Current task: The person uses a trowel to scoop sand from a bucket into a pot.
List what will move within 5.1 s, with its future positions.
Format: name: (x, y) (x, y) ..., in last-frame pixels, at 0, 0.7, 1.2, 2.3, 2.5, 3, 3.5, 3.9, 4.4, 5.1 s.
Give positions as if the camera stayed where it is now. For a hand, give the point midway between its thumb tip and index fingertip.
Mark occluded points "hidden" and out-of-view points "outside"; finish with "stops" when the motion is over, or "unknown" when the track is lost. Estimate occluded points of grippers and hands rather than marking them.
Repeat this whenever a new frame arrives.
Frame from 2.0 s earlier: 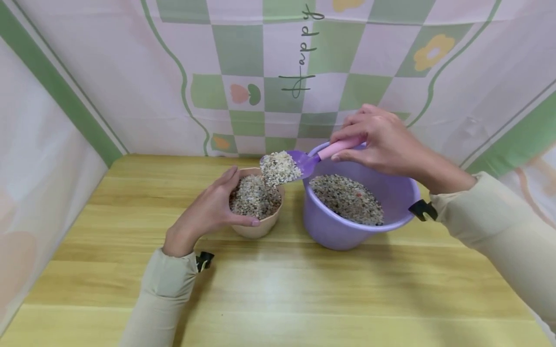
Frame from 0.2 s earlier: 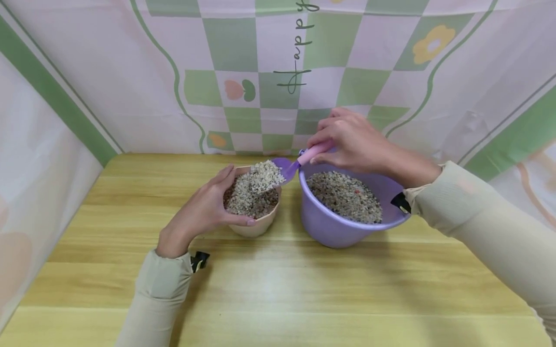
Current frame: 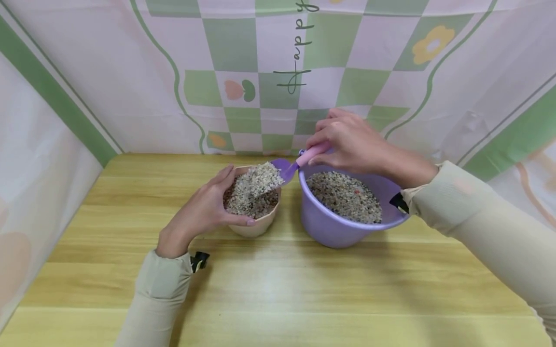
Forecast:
purple trowel with pink handle: (289, 170) (282, 177) (276, 179) (275, 169) (276, 168) (278, 162) (280, 152) (289, 145) (318, 138) (365, 143)
right hand: (318, 159) (310, 167) (303, 167) (302, 157) (304, 157) (305, 154) (304, 141) (316, 134) (355, 129) (407, 140)

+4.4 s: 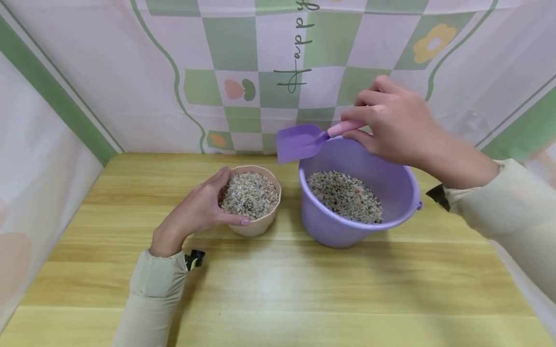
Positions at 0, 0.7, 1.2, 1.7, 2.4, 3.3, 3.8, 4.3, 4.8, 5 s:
purple trowel with pink handle: (319, 138) (365, 143) (374, 166) (382, 171) (388, 174) (375, 186) (374, 187) (365, 192) stops
left hand: (253, 194) (259, 189) (291, 188) (318, 185) (329, 188) (329, 190) unknown
right hand: (355, 128) (408, 139) (411, 161) (410, 166) (405, 170) (396, 183) (396, 180) (386, 188) stops

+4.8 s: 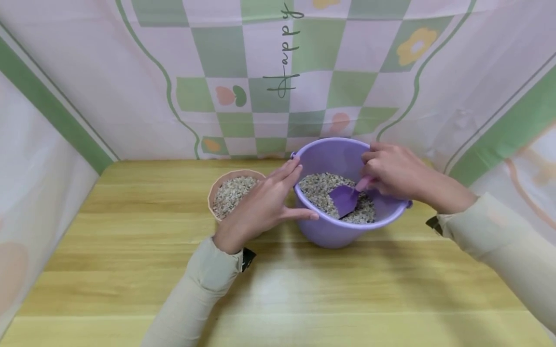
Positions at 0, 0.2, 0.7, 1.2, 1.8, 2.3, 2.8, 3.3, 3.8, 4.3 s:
purple trowel with pink handle: (354, 193) (354, 193) (353, 194) (352, 193) (345, 195) (345, 195) (345, 194) (341, 194) stops
right hand: (374, 188) (374, 188) (376, 187) (372, 185) (365, 186) stops

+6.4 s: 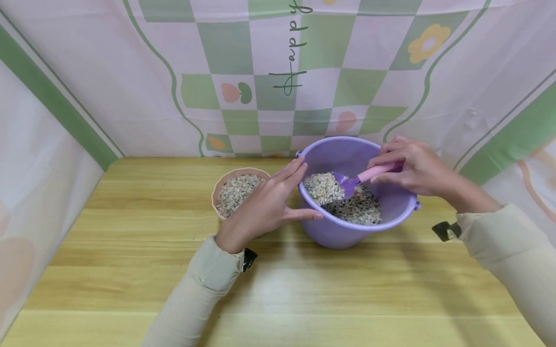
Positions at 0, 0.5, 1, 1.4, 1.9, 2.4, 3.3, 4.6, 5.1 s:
purple trowel with pink handle: (354, 181) (355, 178) (358, 174) (357, 170) (353, 168) (351, 168) (332, 169) (300, 171) (293, 169)
left hand: (326, 189) (326, 189) (322, 186) (298, 188) (276, 194) (255, 197) (249, 200) stops
right hand: (382, 175) (386, 172) (390, 168) (391, 164) (387, 163) (384, 162) (364, 161) (329, 160) (323, 157)

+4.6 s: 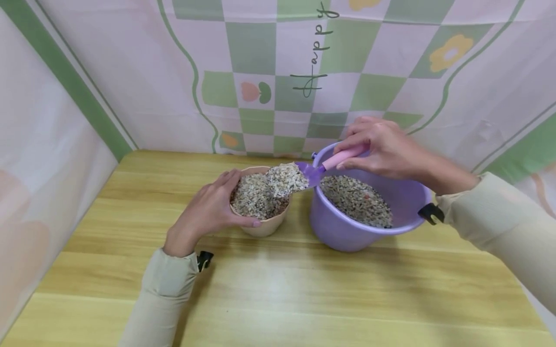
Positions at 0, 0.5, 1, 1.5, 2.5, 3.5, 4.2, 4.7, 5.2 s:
purple trowel with pink handle: (317, 172) (311, 169) (308, 167) (307, 167) (307, 166) (305, 165) (293, 160) (294, 170) (299, 182)
right hand: (347, 162) (341, 159) (338, 157) (337, 158) (335, 156) (331, 155) (321, 153) (320, 163) (327, 175)

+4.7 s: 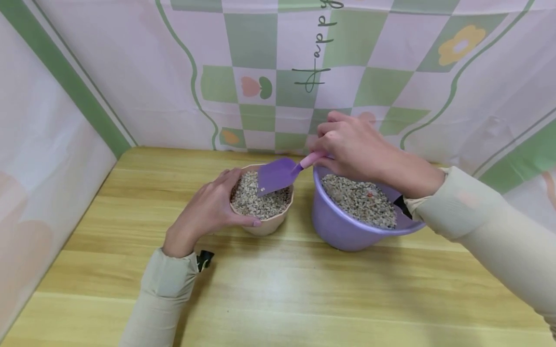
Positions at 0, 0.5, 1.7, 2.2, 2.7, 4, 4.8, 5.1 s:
purple trowel with pink handle: (295, 169) (301, 181) (294, 171) (280, 180) (312, 180) (379, 156) (403, 180) (397, 186)
left hand: (265, 196) (264, 196) (264, 196) (265, 196) (265, 196) (308, 190) (341, 188) (344, 189)
right hand: (323, 161) (330, 174) (321, 167) (307, 176) (333, 176) (421, 156) (433, 178) (423, 184)

